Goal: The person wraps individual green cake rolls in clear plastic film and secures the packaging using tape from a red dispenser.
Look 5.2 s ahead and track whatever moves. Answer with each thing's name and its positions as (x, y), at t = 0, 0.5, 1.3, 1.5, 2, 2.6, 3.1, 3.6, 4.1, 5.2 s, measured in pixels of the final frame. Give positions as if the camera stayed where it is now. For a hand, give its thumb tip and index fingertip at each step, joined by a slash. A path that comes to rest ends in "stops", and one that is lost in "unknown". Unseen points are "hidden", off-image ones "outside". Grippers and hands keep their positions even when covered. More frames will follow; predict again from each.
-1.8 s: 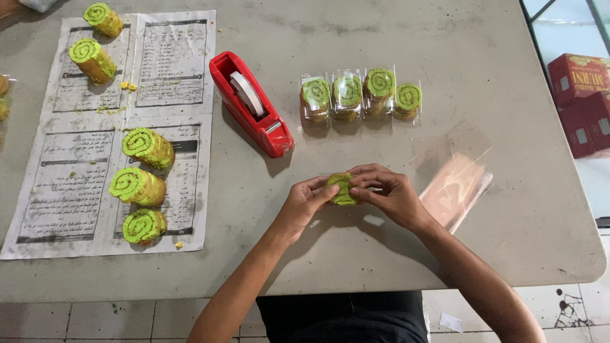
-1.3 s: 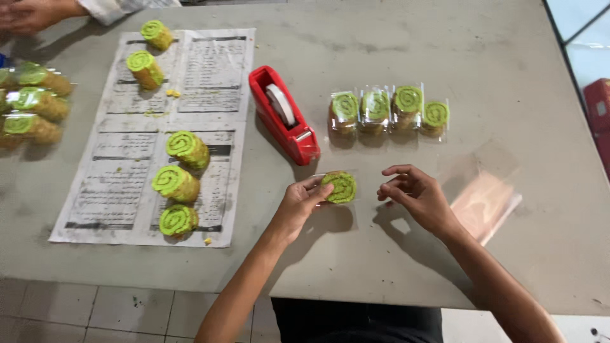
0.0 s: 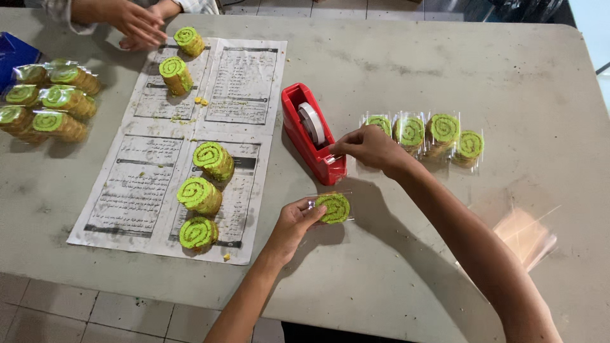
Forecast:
green cake roll slice in clear film: (333, 208) (334, 209) (334, 210) (334, 213) (339, 206) (395, 200) (398, 202) (398, 202) (390, 199) (394, 201)
piece of clear tape: (330, 157) (331, 159) (334, 161) (340, 182) (359, 191) hidden hidden hidden hidden hidden
left hand: (327, 207)/(330, 198) (328, 208)/(331, 201) (331, 208)/(334, 200) (330, 213)/(332, 205) (334, 206)/(335, 197) (394, 200)/(392, 191) (396, 203)/(396, 192) (397, 206)/(397, 194) (386, 199)/(384, 188) (390, 211)/(388, 202)
right hand: (337, 150)/(333, 154) (337, 150)/(333, 157) (336, 167)/(341, 174) (339, 187)/(341, 188) (369, 198)/(368, 191) (400, 214)/(409, 190) (401, 208)/(413, 194) (400, 207)/(414, 197) (397, 213)/(416, 197) (406, 206)/(412, 197)

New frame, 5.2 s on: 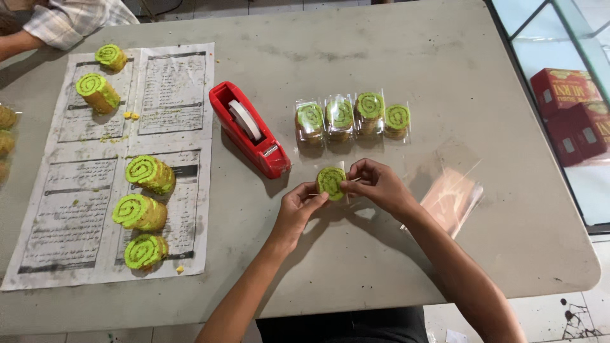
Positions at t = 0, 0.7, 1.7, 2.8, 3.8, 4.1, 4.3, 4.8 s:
green cake roll slice in clear film: (332, 183) (412, 114) (400, 113) stops
clear plastic film sheet: hidden hidden hidden (446, 207) (458, 194) (447, 172) (440, 181) (331, 201)
right hand: (344, 185)/(350, 176) (429, 118)/(433, 110) (414, 106)/(417, 105) (446, 175)/(455, 153) (461, 152)/(453, 158) (443, 155)/(435, 158) (399, 178)/(391, 182) (342, 190)/(336, 195)

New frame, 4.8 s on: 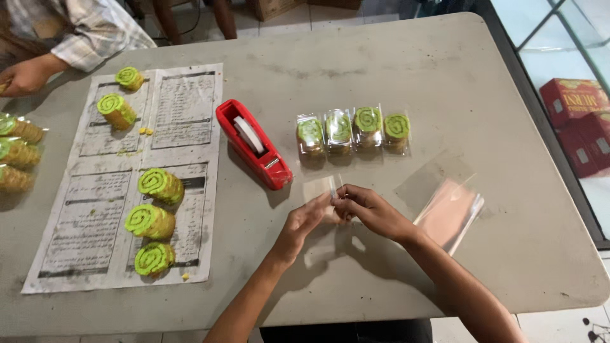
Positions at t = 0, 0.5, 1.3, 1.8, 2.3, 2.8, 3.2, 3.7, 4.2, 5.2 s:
green cake roll slice: (152, 259) (152, 259) (152, 259) (152, 259) (152, 259) (154, 256) (145, 264) (182, 281) (258, 248) (335, 205)
clear plastic film sheet: (326, 212) (302, 218) (241, 321) outside outside outside outside (195, 322) (253, 267) (335, 217)
left hand: (319, 210)/(330, 191) (293, 188)/(314, 177) (212, 290)/(244, 272) outside/(185, 315) outside/(177, 316) outside/(175, 316) outside/(172, 316) (142, 307)/(185, 276) (222, 232)/(262, 218) (319, 188)/(343, 186)
right hand: (337, 201)/(331, 206) (319, 241)/(321, 235) (245, 247)/(245, 236) (153, 261)/(164, 245) (143, 268)/(155, 248) (143, 267)/(160, 245) (140, 272)/(146, 258) (179, 289)/(180, 267) (258, 266)/(259, 234) (342, 218)/(345, 189)

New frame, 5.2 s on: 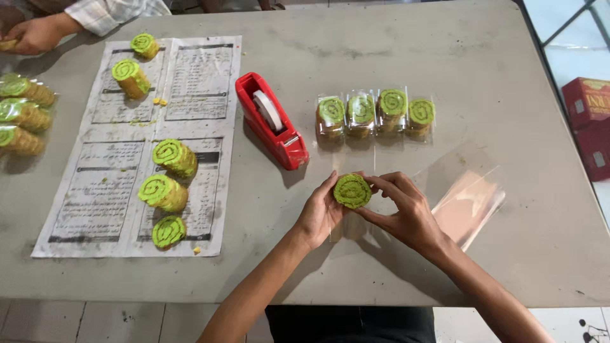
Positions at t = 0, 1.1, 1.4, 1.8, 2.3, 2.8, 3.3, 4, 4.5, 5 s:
green cake roll slice: (352, 191) (349, 190) (355, 195) (357, 198) (358, 200) (360, 201) (362, 207) (358, 196) (359, 196) (364, 194)
clear plastic film sheet: (352, 202) (350, 197) (356, 197) (358, 197) (360, 197) (362, 198) (366, 197) (358, 193) (360, 195) (365, 193)
left hand: (337, 172)/(362, 172) (337, 169)/(362, 167) (345, 176)/(367, 175) (348, 182)/(366, 180) (348, 184)/(360, 170) (360, 198)/(361, 188) (366, 200)/(368, 193) (358, 192)/(361, 183) (364, 191)/(367, 175) (361, 192)/(365, 182)
right hand: (359, 204)/(366, 174) (363, 217)/(364, 213) (369, 200)/(373, 197) (368, 193)/(376, 192) (370, 197)/(386, 171) (372, 196)/(383, 173) (377, 184)/(375, 178) (371, 202)/(366, 190) (368, 199)/(379, 176) (374, 197)/(383, 173)

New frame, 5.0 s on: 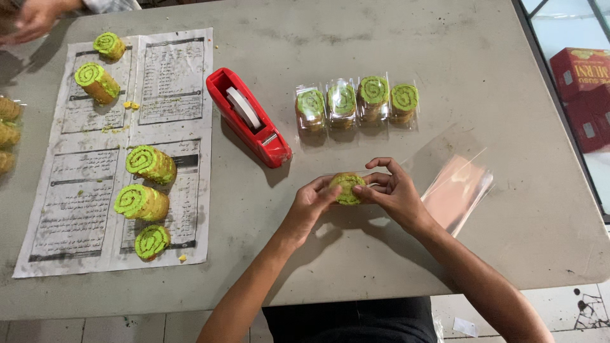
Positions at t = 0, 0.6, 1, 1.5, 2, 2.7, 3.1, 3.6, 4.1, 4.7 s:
green cake roll slice: (348, 189) (327, 197) (266, 188) (254, 185) (256, 186) (259, 186) (257, 186) (260, 187) (279, 180) (326, 170)
clear plastic film sheet: (348, 189) (327, 197) (268, 188) (256, 184) (257, 184) (260, 185) (259, 184) (262, 186) (281, 179) (326, 170)
piece of clear tape: hidden hidden hidden hidden (260, 140) (260, 142) (265, 144) (276, 159) (304, 184) hidden
left hand: (341, 190)/(347, 177) (324, 199)/(323, 189) (262, 192)/(263, 182) (250, 190)/(250, 180) (250, 190)/(252, 181) (254, 191)/(256, 181) (254, 190)/(255, 181) (256, 191)/(258, 182) (276, 184)/(275, 172) (324, 173)/(321, 162)
right hand: (358, 192)/(366, 166) (341, 198)/(345, 170) (299, 147)/(297, 140) (264, 131)/(263, 135) (259, 131)/(260, 138) (268, 139)/(271, 148) (264, 148)/(271, 156) (278, 156)/(281, 159) (317, 189)/(311, 183) (337, 182)/(339, 150)

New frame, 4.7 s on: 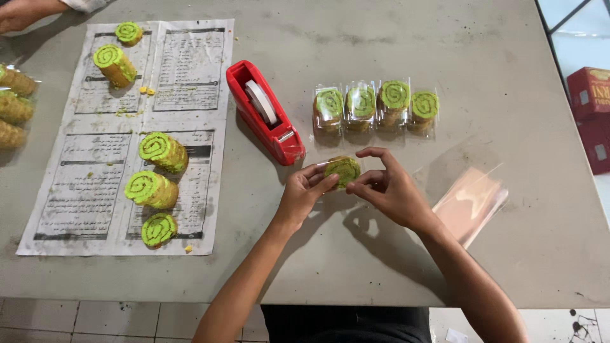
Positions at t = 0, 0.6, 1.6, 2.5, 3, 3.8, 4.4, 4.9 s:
green cake roll slice: (342, 172) (345, 175) (346, 183) (343, 175) (372, 172) (428, 102) stops
clear plastic film sheet: (342, 172) (346, 174) (346, 183) (345, 175) (374, 173) (428, 102) stops
left hand: (340, 175)/(337, 164) (343, 180)/(340, 167) (344, 186)/(343, 178) (341, 187)/(337, 179) (347, 189)/(348, 182) (342, 189)/(351, 189) (345, 187)/(353, 189) (340, 189)/(347, 190)
right hand: (353, 186)/(357, 154) (347, 177)/(364, 167) (354, 185)/(379, 169) (352, 173)/(352, 162) (385, 173)/(384, 160) (448, 98)/(448, 95) (450, 95)/(453, 94) (511, 155)/(520, 148)

